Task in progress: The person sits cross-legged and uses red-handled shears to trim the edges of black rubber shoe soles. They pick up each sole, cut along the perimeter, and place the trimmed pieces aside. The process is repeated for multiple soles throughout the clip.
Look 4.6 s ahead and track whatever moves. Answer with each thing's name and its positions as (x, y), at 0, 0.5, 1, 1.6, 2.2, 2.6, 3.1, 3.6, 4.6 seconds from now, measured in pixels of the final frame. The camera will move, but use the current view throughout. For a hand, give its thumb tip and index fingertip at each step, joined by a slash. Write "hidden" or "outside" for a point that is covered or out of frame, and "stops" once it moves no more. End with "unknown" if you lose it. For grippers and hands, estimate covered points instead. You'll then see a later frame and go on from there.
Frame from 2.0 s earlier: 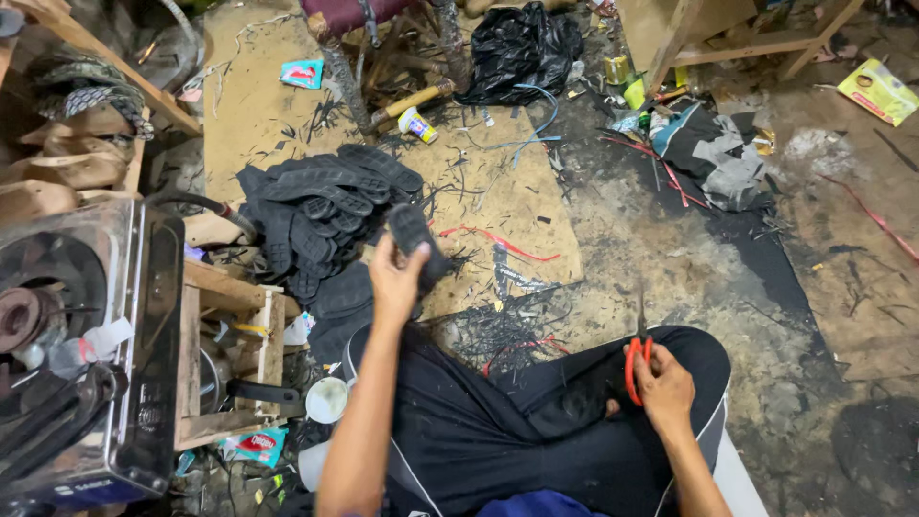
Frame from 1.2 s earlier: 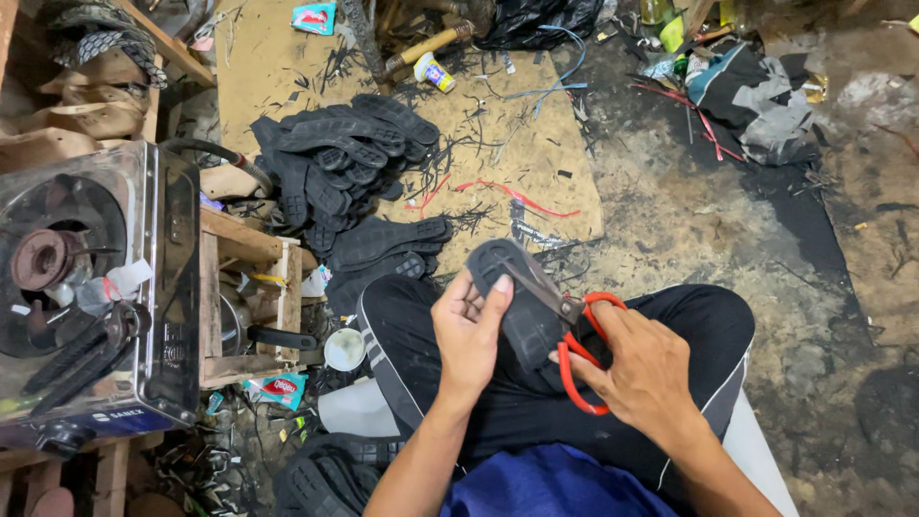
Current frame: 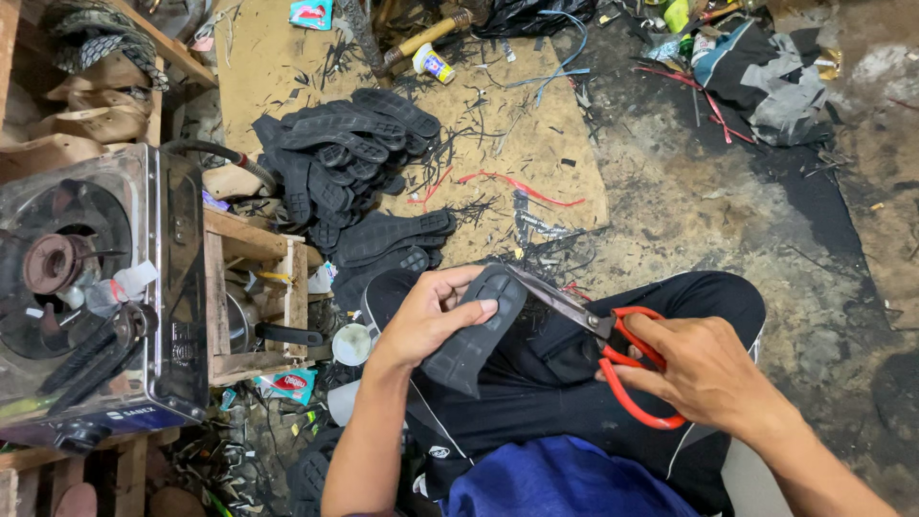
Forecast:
red-handled shears: (605, 329) (605, 332) (607, 345) (645, 311) (578, 322) (572, 317) (591, 316) (587, 336) (582, 328)
black rubber shoe sole: (475, 333) (476, 342) (469, 353) (463, 210) (419, 287) (441, 286) (440, 263) (443, 251) (459, 263)
left hand: (491, 307)/(505, 278) (500, 323)/(519, 294) (492, 341)/(515, 326) (407, 242)/(386, 214) (492, 283)/(439, 252) (504, 292)/(461, 259) (489, 284)/(426, 225) (488, 288)/(458, 245) (499, 309)/(478, 256)
right hand: (608, 376)/(632, 333) (609, 377)/(626, 327) (628, 388)/(626, 327) (637, 337)/(642, 335) (565, 366)/(594, 329) (552, 360)/(590, 329) (579, 361)/(599, 322) (576, 380)/(601, 354) (582, 372)/(600, 327)

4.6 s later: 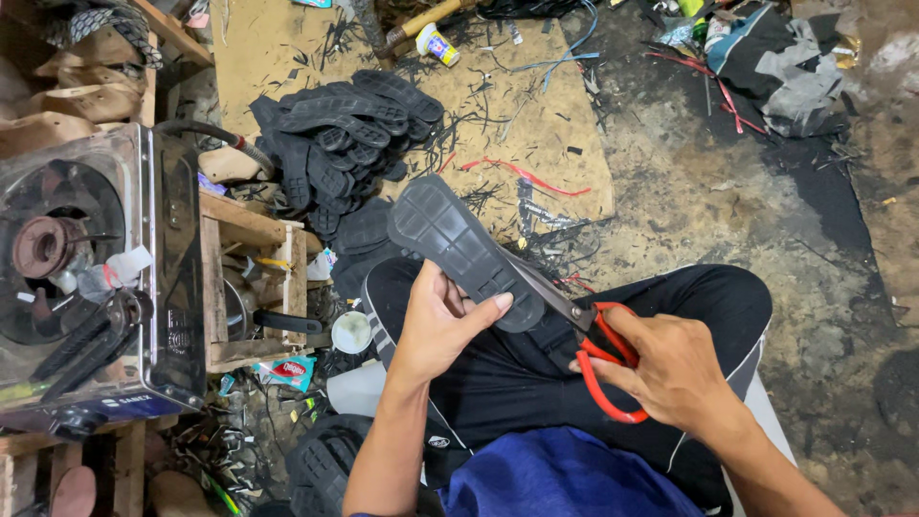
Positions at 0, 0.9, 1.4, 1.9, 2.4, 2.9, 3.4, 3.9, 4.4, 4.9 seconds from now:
red-handled shears: (586, 320) (604, 324) (591, 327) (590, 332) (595, 334) (583, 324) (575, 314) (573, 302) (576, 309) (581, 326)
black rubber shoe sole: (462, 253) (449, 244) (441, 247) (445, 251) (443, 249) (458, 254) (475, 274) (487, 283) (488, 290) (477, 280)
left hand: (503, 300)/(481, 246) (456, 254)/(453, 233) (472, 271)/(457, 243) (476, 275)/(461, 247) (473, 273)/(458, 245) (490, 288)/(457, 246) (481, 284)/(457, 250) (505, 300)/(481, 263) (501, 311)/(487, 267) (482, 285)/(466, 249)
right hand: (585, 365)/(604, 320) (606, 373)/(630, 351) (595, 375)/(617, 327) (595, 378)/(606, 324) (593, 379)/(617, 337) (584, 373)/(604, 319) (572, 359)/(599, 318) (565, 356)/(599, 310) (566, 357)/(598, 316) (569, 379)/(594, 329)

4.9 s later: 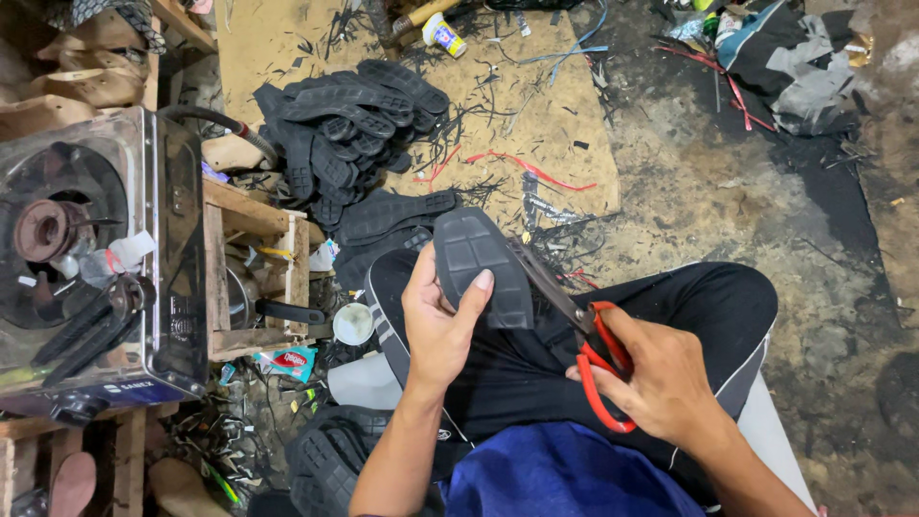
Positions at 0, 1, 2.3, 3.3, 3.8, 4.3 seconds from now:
red-handled shears: (586, 322) (590, 305) (599, 315) (598, 306) (558, 303) (562, 304)
black rubber shoe sole: (482, 273) (498, 302) (485, 321) (428, 219) (420, 285) (434, 267)
left hand: (488, 277)/(471, 241) (507, 301)/(493, 248) (485, 331)/(504, 262) (477, 274)/(457, 237) (478, 279)/(452, 259) (480, 277)/(447, 256)
right hand: (573, 374)/(599, 325) (581, 354)/(610, 315) (601, 365)/(629, 316) (590, 347)/(614, 331) (542, 352)/(580, 297) (550, 354)/(588, 308)

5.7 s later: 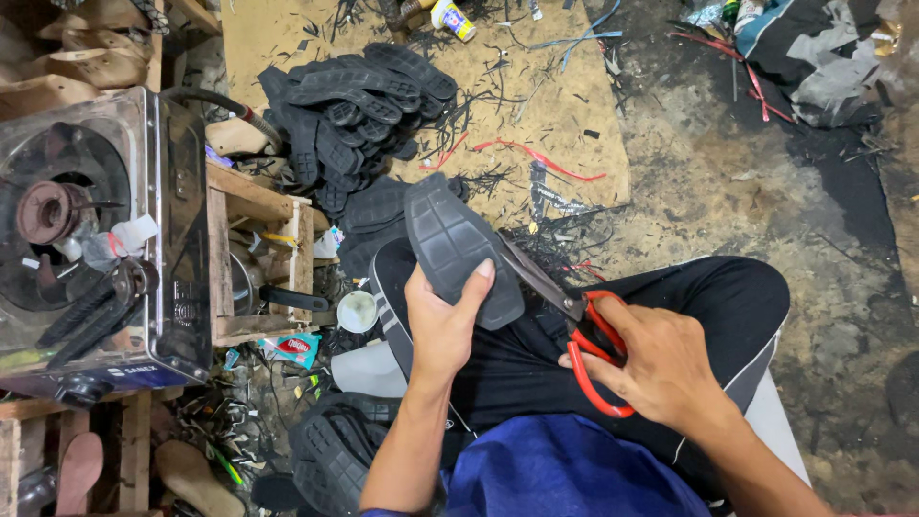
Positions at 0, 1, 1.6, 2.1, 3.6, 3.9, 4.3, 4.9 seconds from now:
red-handled shears: (576, 310) (577, 300) (583, 307) (579, 309) (576, 301) (625, 276) (645, 272) (637, 256)
black rubber shoe sole: (461, 254) (473, 245) (480, 241) (490, 251) (491, 267) (501, 278) (504, 266) (467, 263)
left hand: (490, 268)/(479, 247) (511, 287)/(484, 230) (487, 265)/(468, 234) (480, 260)/(479, 237) (500, 274)/(485, 239) (495, 269)/(480, 234) (465, 247)/(451, 217) (430, 257)/(406, 223)
right hand: (570, 360)/(597, 304) (575, 346)/(597, 305) (580, 355)/(610, 306) (573, 356)/(604, 309) (575, 349)/(602, 301) (610, 300)/(614, 285) (598, 328)/(612, 294) (589, 313)/(599, 285)

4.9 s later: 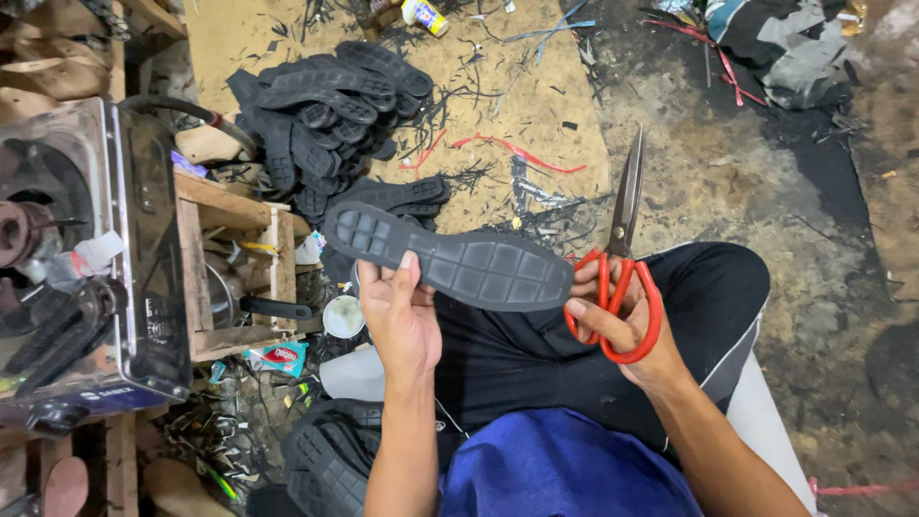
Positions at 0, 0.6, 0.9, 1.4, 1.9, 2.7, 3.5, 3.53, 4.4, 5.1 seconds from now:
red-handled shears: (619, 247) (599, 295) (588, 302) (588, 317) (586, 314) (586, 302) (607, 261) (612, 257) (646, 272) (625, 306)
black rubber shoe sole: (449, 263) (373, 262) (380, 260) (383, 256) (387, 254) (453, 262) (355, 473) (366, 475) hidden (345, 473)
black rubber shoe sole: hidden hidden hidden hidden hidden hidden hidden hidden (370, 231) (531, 273)
left hand: (411, 259)/(385, 225) (413, 276)/(337, 233) (412, 274)/(336, 227) (410, 274)/(344, 224) (416, 273)/(352, 222) (468, 268)/(441, 230) (327, 439)/(276, 434) (337, 422)/(293, 412) (417, 249)/(406, 234) (502, 238)/(493, 210)
right hand: (575, 306)/(582, 277) (584, 340)/(610, 299) (581, 351)/(616, 305) (590, 368)/(612, 322) (592, 360)/(612, 314) (589, 334)/(591, 306) (601, 279)/(594, 280) (607, 276)/(600, 278) (627, 273)/(625, 278) (603, 356)/(637, 314)

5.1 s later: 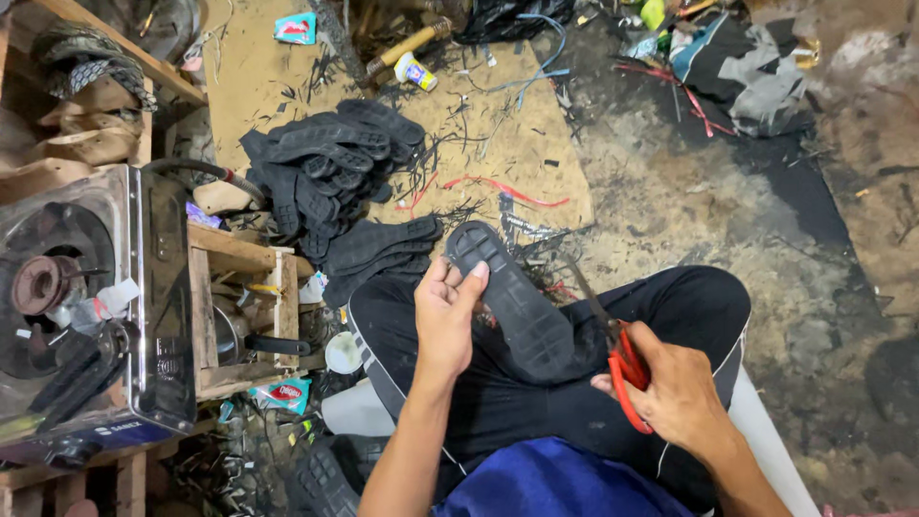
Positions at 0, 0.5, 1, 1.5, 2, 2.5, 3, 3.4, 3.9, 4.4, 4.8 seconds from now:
red-handled shears: (610, 330) (576, 317) (581, 319) (592, 325) (599, 335) (597, 332) (595, 344) (621, 307) (556, 339) (540, 327) (538, 331)
black rubber shoe sole: (514, 302) (516, 320) (497, 335) (482, 350) (468, 363) (468, 368) (472, 360) (430, 244) (419, 291) (418, 308) (424, 302)
left hand: (484, 269)/(476, 243) (506, 303)/(501, 270) (501, 315)/(503, 295) (491, 330)/(499, 295) (482, 347)/(501, 317) (486, 351)/(503, 316) (486, 351)/(504, 310) (395, 251)/(375, 235) (456, 296)/(398, 254) (470, 304)/(393, 274) (468, 302)/(397, 267)
right hand: (592, 380)/(623, 338) (559, 375)/(590, 320) (568, 373)/(610, 325) (599, 375)/(622, 323) (611, 375)/(626, 322) (612, 374)/(624, 318) (606, 397)/(615, 329) (617, 335)/(619, 326) (545, 390)/(568, 332) (521, 381)/(559, 319) (518, 385)/(556, 328)

